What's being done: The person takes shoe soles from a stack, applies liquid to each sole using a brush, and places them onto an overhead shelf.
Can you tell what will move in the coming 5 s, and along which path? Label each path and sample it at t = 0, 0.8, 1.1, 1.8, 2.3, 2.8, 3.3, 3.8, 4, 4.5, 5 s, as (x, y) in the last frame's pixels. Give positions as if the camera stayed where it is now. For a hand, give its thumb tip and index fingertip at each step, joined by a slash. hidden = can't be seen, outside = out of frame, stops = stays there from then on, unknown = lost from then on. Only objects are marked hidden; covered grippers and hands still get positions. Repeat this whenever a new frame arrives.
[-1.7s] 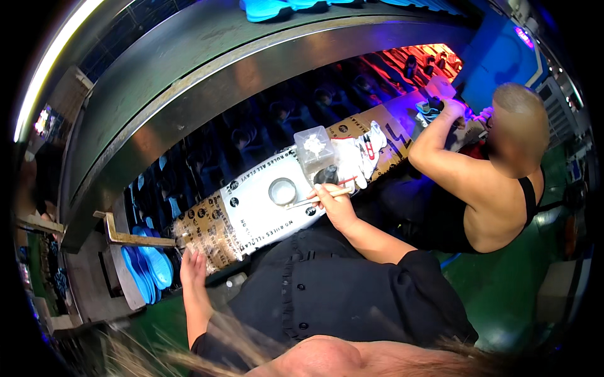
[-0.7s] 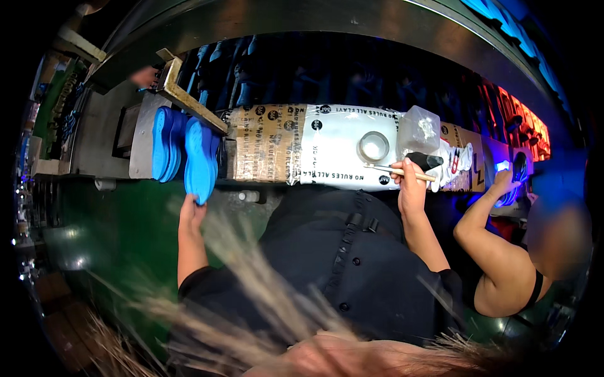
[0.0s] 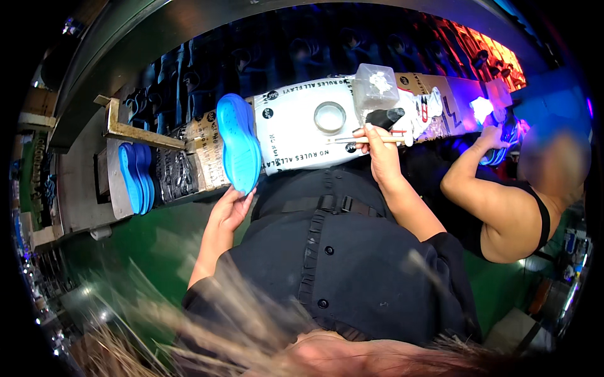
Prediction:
wooden-handled brush: (368, 139) (363, 139) (347, 153) (346, 150) (342, 153) (338, 152) (340, 151) (369, 145) (371, 146) (374, 144) (351, 137)
blue shoe sole: (239, 143) (217, 106) (244, 92) (240, 93) (226, 102) (221, 109) (232, 86) (219, 68) (304, 34) outside hidden
left hand: (243, 193)/(245, 180) (258, 149)/(248, 135) (280, 144)/(270, 133) (281, 145)/(272, 133) (280, 142)/(273, 131) (279, 143)/(271, 130) (279, 142)/(267, 127) (256, 139)/(234, 103) (283, 98)/(289, 60) (260, 33)/(292, 34) (135, 222)/(141, 224)
right hand: (369, 125)/(356, 135) (358, 126)/(345, 136) (337, 147)/(335, 150) (335, 147)/(337, 148) (330, 151)/(330, 151) (331, 146)/(328, 150) (329, 147)/(326, 140) (358, 135)/(353, 137) (368, 137)/(361, 143) (371, 134)/(361, 140) (344, 128)/(335, 135)

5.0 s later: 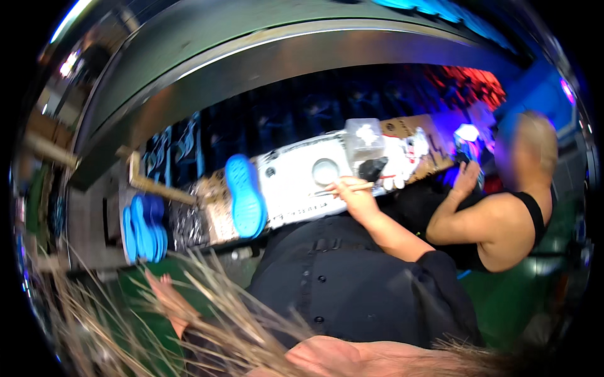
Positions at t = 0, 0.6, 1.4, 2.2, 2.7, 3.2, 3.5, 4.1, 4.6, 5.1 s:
wooden-handled brush: (344, 189) (344, 189) (350, 193) (350, 191) (337, 207) (339, 204) (334, 209) (343, 208) (348, 207) (364, 196)
blue shoe sole: (149, 228) (153, 234) (208, 206) (246, 175) (264, 164) (263, 164) (261, 166) (256, 186) (260, 185) (289, 129)
left hand: (146, 268)/(151, 271) (165, 259)/(161, 255) (211, 240)/(207, 235) (263, 209)/(251, 197) (281, 204)/(270, 191) (281, 206)/(274, 195) (282, 206)/(275, 195) (283, 206)/(275, 190) (285, 204)/(280, 190) (271, 174)/(264, 139)
right hand: (337, 182)/(331, 189) (340, 180)/(333, 189) (345, 184)/(338, 192) (339, 184)/(331, 192) (331, 203)/(329, 206) (331, 202)/(332, 203) (325, 207)/(328, 207) (330, 204)/(330, 207) (337, 201)/(338, 203) (359, 187)/(353, 194)

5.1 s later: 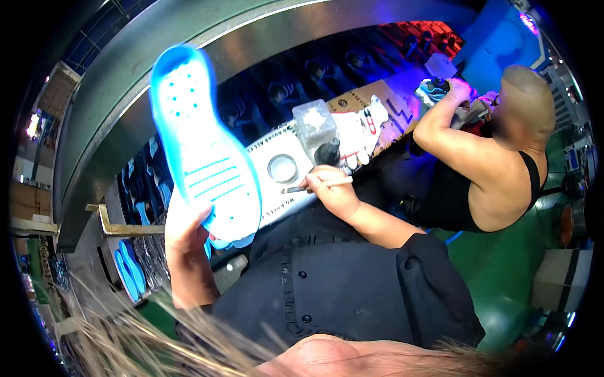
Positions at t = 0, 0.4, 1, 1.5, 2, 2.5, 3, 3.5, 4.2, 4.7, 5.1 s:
wooden-handled brush: (318, 185) (322, 183) (313, 179) (304, 165) (296, 163) (307, 156) (290, 196) (289, 197) (281, 206) (281, 205) (291, 200)
blue shoe sole: (206, 149) outside hidden hidden hidden hidden hidden hidden hidden hidden hidden
blue shoe sole: (231, 243) (231, 243) (231, 243) (209, 210) (211, 213) (196, 203) (196, 182) (197, 181) (197, 181) (202, 179) (204, 178)
left hand: (205, 196)/(197, 161) (184, 45)/(203, 40) (209, 225)/(195, 213) (204, 228)/(202, 220) (219, 233)/(221, 231) (223, 222)/(216, 212) (235, 207)/(222, 195) (237, 208)/(223, 198) (239, 210)/(225, 200) (240, 211)/(229, 203) (241, 214)/(230, 206)
right hand: (309, 177)/(306, 185) (314, 175)/(309, 184) (306, 172)/(300, 181) (291, 167)/(293, 166) (284, 168)/(286, 166) (302, 148)/(297, 155) (279, 192)/(277, 195) (277, 197)/(277, 198) (269, 207)/(272, 206) (271, 206)/(272, 205) (279, 200)/(279, 200)

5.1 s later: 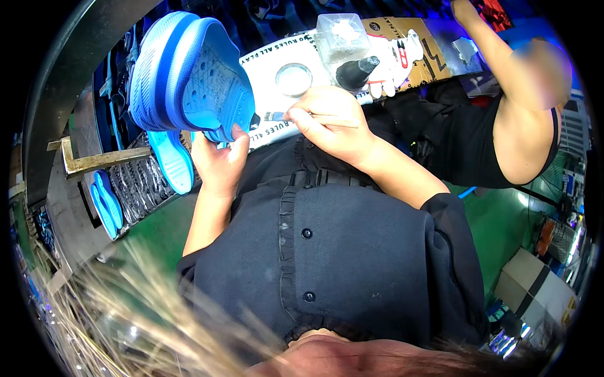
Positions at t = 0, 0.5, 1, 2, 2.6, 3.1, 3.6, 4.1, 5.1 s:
wooden-handled brush: (312, 119) (380, 86) (360, 90) (335, 93) (312, 112) (307, 118) (298, 125) (306, 125) (348, 100)
blue shoe sole: (193, 78) (203, 65) hidden hidden hidden hidden hidden hidden hidden
blue shoe sole: (171, 162) (171, 162) (171, 162) (171, 140) (180, 78) (189, 76) (190, 79) (188, 84) (182, 59)
left hand: (237, 130)/(224, 119) (200, 139)/(197, 89) outside (168, 160)/(170, 155) (224, 128)/(204, 111) (234, 131)/(216, 115) (237, 132)/(224, 119) (236, 132)/(226, 123) (188, 133)/(181, 89)
right hand: (296, 116)/(295, 116) (366, 68)/(350, 79) (364, 76)/(348, 86) (336, 76)/(323, 89) (292, 105)/(290, 111) (291, 114)/(292, 118) (283, 121)/(289, 123) (288, 122)/(294, 125) (337, 87)/(330, 96)

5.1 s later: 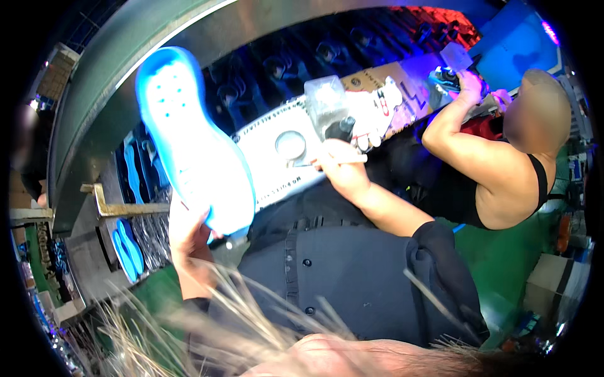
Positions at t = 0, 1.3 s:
left hand: (206, 200)/(197, 164) (210, 202)/(198, 198)

